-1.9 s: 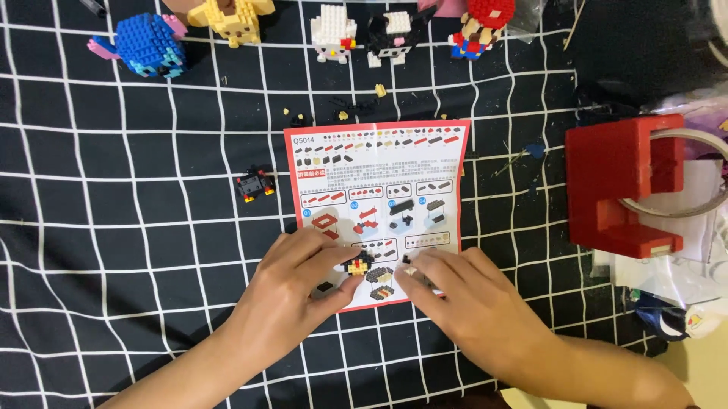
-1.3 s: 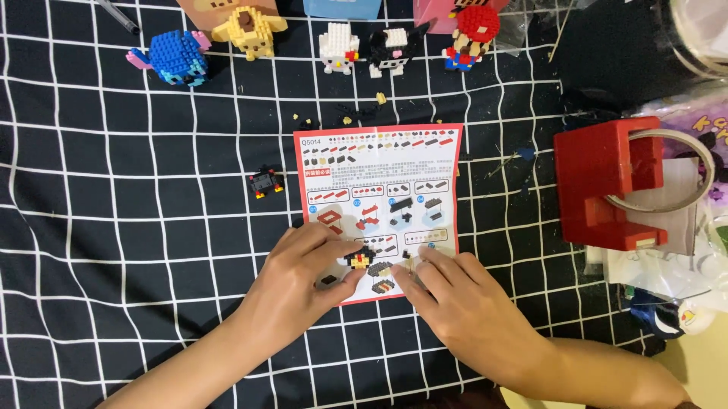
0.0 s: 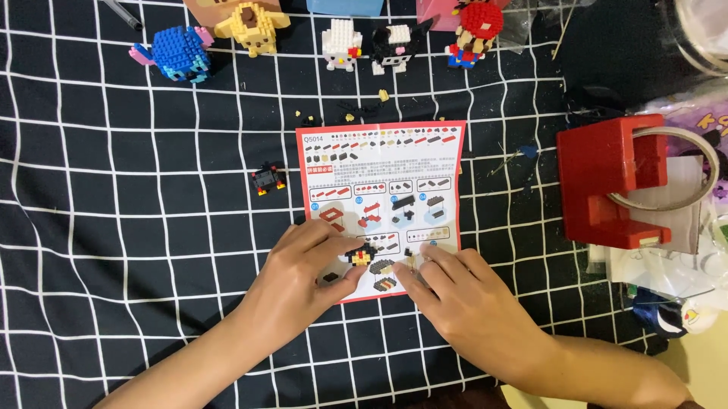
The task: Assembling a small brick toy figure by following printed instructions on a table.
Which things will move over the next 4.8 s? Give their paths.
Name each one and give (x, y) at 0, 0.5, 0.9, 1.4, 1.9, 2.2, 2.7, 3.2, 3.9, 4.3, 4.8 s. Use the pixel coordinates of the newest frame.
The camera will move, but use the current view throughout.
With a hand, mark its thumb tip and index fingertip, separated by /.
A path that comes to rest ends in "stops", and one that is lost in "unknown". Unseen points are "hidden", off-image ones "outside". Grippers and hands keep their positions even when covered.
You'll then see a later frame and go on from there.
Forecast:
right hand: (420, 283)/(401, 268) (421, 285)/(400, 267) (420, 286)/(400, 268) (419, 291)/(392, 269) (420, 285)/(397, 268) (427, 214)/(413, 201) (411, 215)/(403, 200) (424, 212)/(408, 201) (414, 220)/(403, 208) (404, 248)/(382, 237) (399, 249)/(380, 240)

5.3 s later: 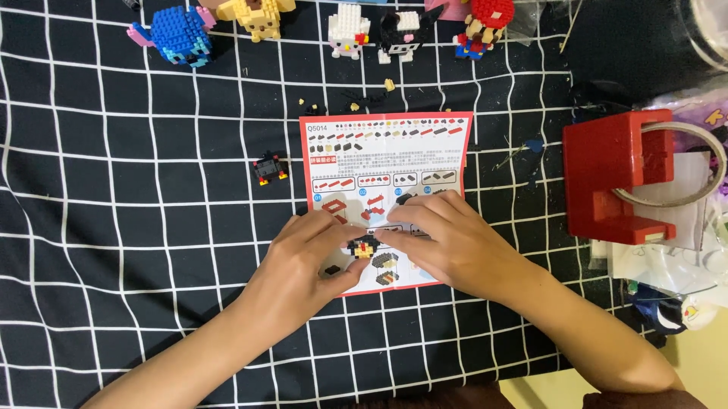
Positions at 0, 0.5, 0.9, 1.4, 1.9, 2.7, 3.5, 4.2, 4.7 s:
left hand: (365, 262)/(363, 229) (365, 263)/(364, 230) (365, 263)/(364, 229) (365, 263)/(363, 228) (364, 264)/(364, 227) (365, 264)/(363, 227) (366, 265)/(366, 222) (365, 261)/(354, 238) (355, 267)/(340, 191)
right hand: (402, 243)/(382, 233) (412, 228)/(393, 215) (416, 225)/(397, 211) (416, 221)/(397, 210) (415, 220)/(398, 210) (418, 218)/(397, 210) (413, 228)/(398, 216) (375, 253)/(367, 256) (347, 247)/(358, 246)

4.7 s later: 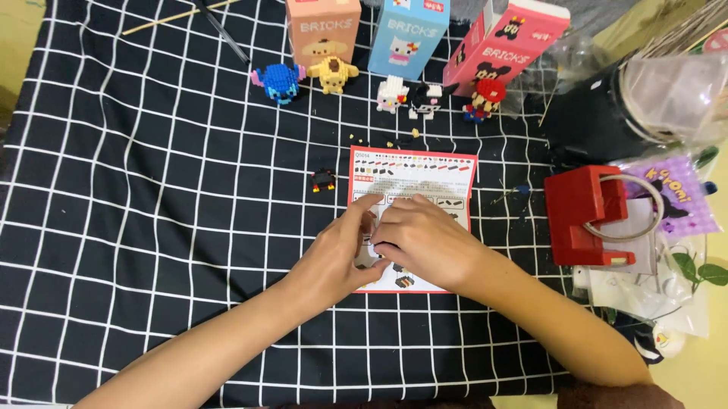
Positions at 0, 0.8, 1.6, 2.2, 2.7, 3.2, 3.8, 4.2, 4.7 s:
small black brick assembly: hidden hidden (380, 246) (381, 250) (379, 239) (358, 210) (365, 237) (364, 253) (374, 257)
left hand: (383, 263)/(379, 199) (380, 239)/(379, 208) (372, 265)/(372, 252) (372, 268)/(376, 255) (376, 258)/(375, 245) (353, 224)/(356, 201) (362, 245)/(369, 230) (360, 262)/(363, 244) (367, 265)/(370, 249)
right hand: (376, 249)/(384, 250) (379, 217)/(369, 218) (385, 249)/(388, 240) (381, 253)/(386, 243) (382, 245)/(382, 235) (516, 185)/(501, 186) (502, 186)/(499, 181) (429, 279)/(406, 259) (416, 272)/(396, 262)

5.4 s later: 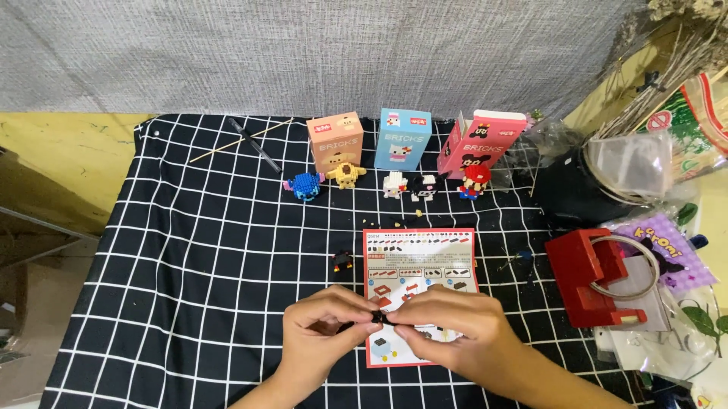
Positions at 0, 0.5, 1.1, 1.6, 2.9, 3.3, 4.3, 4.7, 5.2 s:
left hand: (378, 329)/(370, 319) (378, 330)/(370, 321) (373, 328)/(367, 319) (372, 335)/(367, 326) (373, 325)/(365, 306) (373, 319)/(367, 301) (369, 331)/(362, 315) (371, 325)/(367, 309) (372, 321)/(368, 302)
right hand: (396, 334)/(390, 318) (391, 335)/(386, 316) (388, 329)/(383, 313) (390, 337)/(383, 323) (384, 339)/(382, 310) (389, 328)/(382, 304) (390, 334)/(377, 313) (391, 332)/(381, 314) (387, 328)/(384, 305)

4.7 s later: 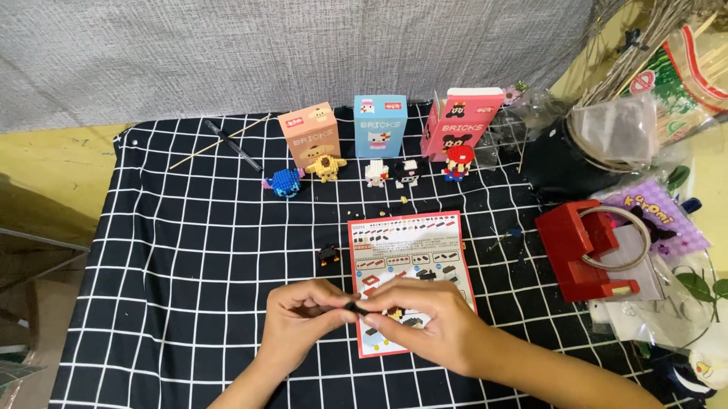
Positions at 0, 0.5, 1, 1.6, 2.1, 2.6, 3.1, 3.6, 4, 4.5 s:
red-bordered instruction sheet: (411, 281) (411, 281) (411, 281) (411, 281) (411, 281) (411, 281) (411, 281) (411, 281) (411, 281) (406, 305)
small black brick assembly: (351, 307) (352, 300) (353, 305) (355, 309) (351, 309) (349, 309) (360, 316) (364, 315) (339, 299) (366, 304)
left hand: (354, 318)/(348, 303) (354, 315)/(348, 295) (356, 317)/(350, 302) (359, 326)/(353, 308) (346, 315)/(357, 307) (343, 311)/(357, 316) (352, 312)/(354, 329) (358, 311)/(358, 330) (334, 293)/(343, 310) (364, 307)/(367, 311)
right hand: (368, 325)/(358, 307) (366, 320)/(360, 298) (364, 316)/(364, 307) (372, 322)/(366, 311) (383, 311)/(377, 302) (379, 317)/(375, 312) (383, 328)/(370, 317) (383, 324)/(373, 311) (495, 230)/(480, 224) (447, 240)/(438, 246)

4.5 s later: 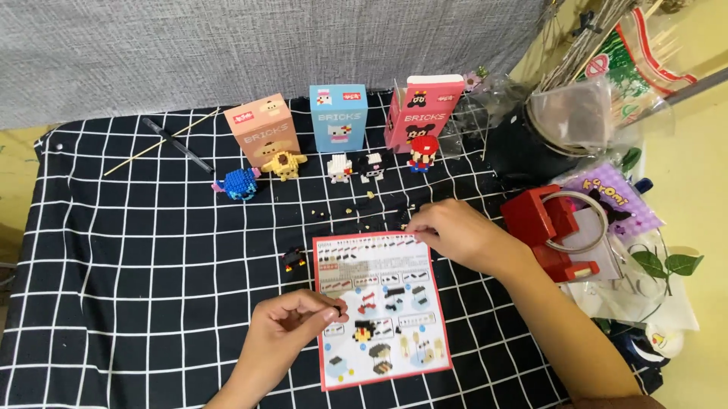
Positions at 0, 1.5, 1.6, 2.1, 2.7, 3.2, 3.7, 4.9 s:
red-bordered instruction sheet: (379, 307) (396, 343) stops
small black brick assembly: (337, 310) (356, 322) (354, 322) (343, 324) (338, 328) (333, 325) (331, 319) (318, 314)
tiny black brick: hidden hidden hidden (423, 243) (345, 330) (337, 323) (335, 319) (324, 316)
left hand: (334, 314)/(338, 317) (359, 333)/(361, 315) (356, 333)/(354, 313) (346, 338)/(340, 309) (342, 342)/(334, 316) (335, 344)/(328, 322) (334, 336)/(324, 323) (322, 330)/(310, 312)
right hand: (418, 235)/(409, 241) (431, 257)/(440, 255) (431, 249)/(438, 248) (428, 246)/(433, 247) (374, 337)/(352, 326) (371, 339)/(344, 322) (368, 337)/(340, 322) (337, 328)/(324, 308)

